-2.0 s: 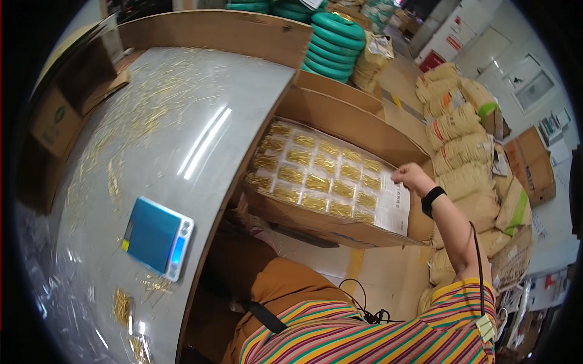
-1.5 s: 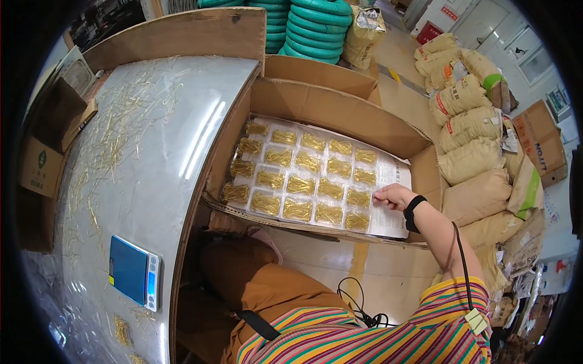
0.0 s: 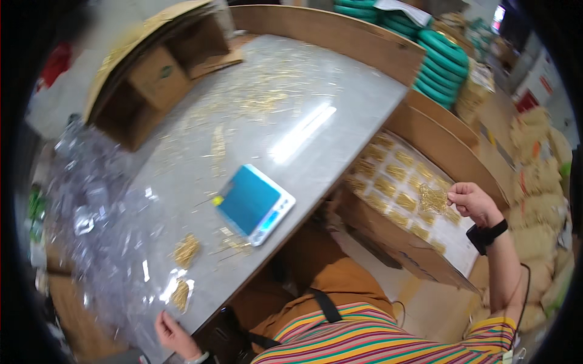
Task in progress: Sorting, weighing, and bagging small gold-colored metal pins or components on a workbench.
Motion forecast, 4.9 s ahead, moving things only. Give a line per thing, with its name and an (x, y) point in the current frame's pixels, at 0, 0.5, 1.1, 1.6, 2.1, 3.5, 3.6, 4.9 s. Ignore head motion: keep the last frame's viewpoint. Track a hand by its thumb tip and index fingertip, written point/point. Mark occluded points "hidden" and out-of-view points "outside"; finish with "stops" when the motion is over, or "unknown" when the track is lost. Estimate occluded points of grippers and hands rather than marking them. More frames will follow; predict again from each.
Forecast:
clear tray of gold pins: (434, 198) (250, 197) (245, 201) (245, 201) (245, 201) (449, 238) (448, 238) (436, 237)
right hand: (447, 195)/(448, 199) (268, 170)/(273, 174) (276, 166)/(281, 172) (280, 171)/(285, 177) (273, 176)/(279, 183) (460, 240)/(460, 242) (459, 240)/(458, 243) (461, 202)/(460, 208)

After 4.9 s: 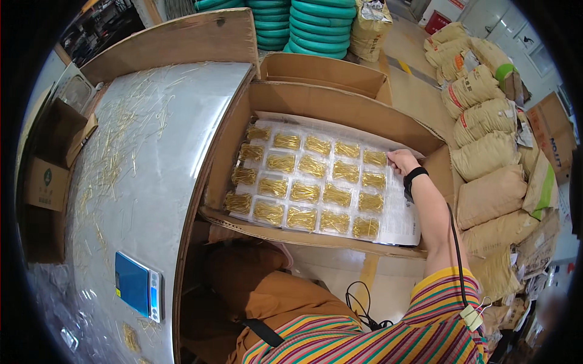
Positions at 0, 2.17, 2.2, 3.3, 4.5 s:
clear tray of gold pins: (374, 158) (149, 271) (149, 271) (141, 280) (396, 170)
right hand: (386, 153)/(386, 160) (148, 222)/(161, 227) (149, 222)/(161, 227) (134, 259)/(142, 260) (408, 171)/(410, 174)

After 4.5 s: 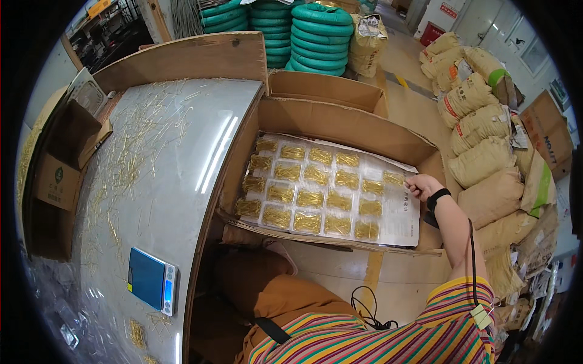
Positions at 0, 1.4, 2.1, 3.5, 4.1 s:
clear tray of gold pins: (394, 178) (354, 192) hidden hidden hidden
blue digital scale: (152, 280) (152, 280) (152, 280) (151, 263) (143, 258)
right hand: (405, 178)/(407, 182) (283, 230)/(275, 228) (192, 301)/(178, 298) (166, 262)/(167, 211) (170, 234)/(169, 236)

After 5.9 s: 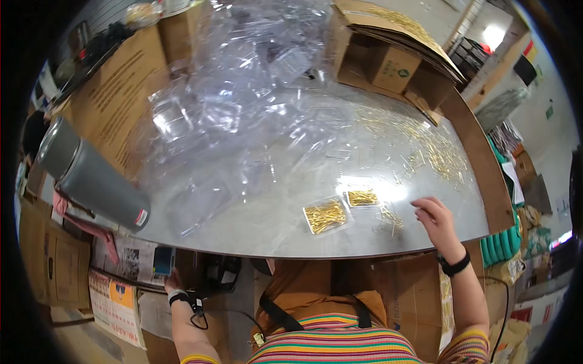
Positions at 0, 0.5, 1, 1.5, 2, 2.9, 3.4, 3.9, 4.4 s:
small bunch of gold pins: (391, 218) (387, 218) (385, 226) (375, 226) (375, 229) (383, 238) (382, 241) stops
left hand: (176, 275)/(175, 268) (179, 273)/(177, 269) (342, 265)/(347, 250) (356, 244)/(361, 229) (366, 248)/(365, 223) (359, 245)/(371, 232) (366, 247)/(371, 235) (365, 247)/(370, 237) (363, 244)/(375, 225)
right hand: (416, 216)/(413, 207) (382, 232)/(390, 208) (388, 235)/(388, 217) (377, 235)/(379, 223) (379, 241)/(378, 226) (386, 243)/(387, 230) (398, 222)/(391, 203) (389, 230)/(395, 211) (381, 250)/(386, 232)

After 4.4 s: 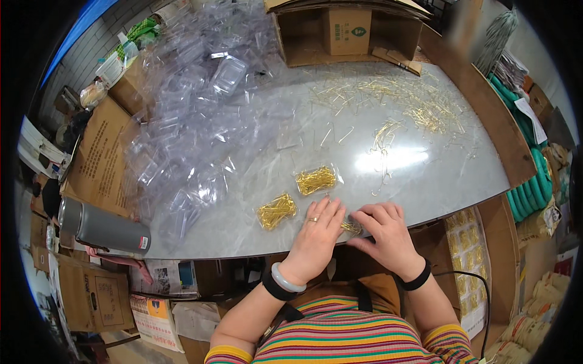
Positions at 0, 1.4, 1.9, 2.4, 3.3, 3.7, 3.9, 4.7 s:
clear tray of gold pins: (276, 211) (276, 211) (276, 211) (274, 210) (302, 227) (311, 221) (311, 219) (290, 227)
small bunch of gold pins: (350, 227) (342, 226) (333, 239) (324, 242) hidden hidden hidden hidden
left hand: (337, 230)/(343, 208) (330, 232)/(334, 222) (328, 239)/(330, 231) (278, 225)/(253, 198) (307, 246)/(291, 208) (307, 233)/(299, 208) (305, 231)/(302, 208) (275, 246)/(276, 197)
right hand: (358, 234)/(356, 214) (348, 234)/(345, 209) (340, 248)/(337, 231) (348, 246)/(341, 237) (319, 238)/(313, 218) (319, 229)/(322, 199) (316, 240)/(317, 206) (298, 245)/(297, 214)

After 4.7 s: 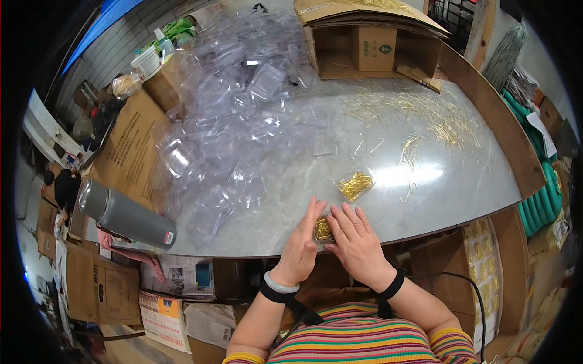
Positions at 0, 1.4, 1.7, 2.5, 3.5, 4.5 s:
clear tray of gold pins: (325, 228) hidden (506, 186) stops
clear tray of gold pins: (355, 185) (355, 185) (355, 185) (355, 185) (357, 184) (339, 176)
left hand: (315, 243)/(313, 199) (297, 225)/(285, 204) (295, 227)/(282, 205) (306, 224)/(290, 200) (330, 230)/(313, 203) (357, 234)/(351, 200)
right hand: (329, 247)/(330, 217) (500, 179)/(508, 165) (493, 159)/(491, 159) (431, 201)/(449, 186) (373, 213)/(377, 197) (377, 223)/(372, 211)

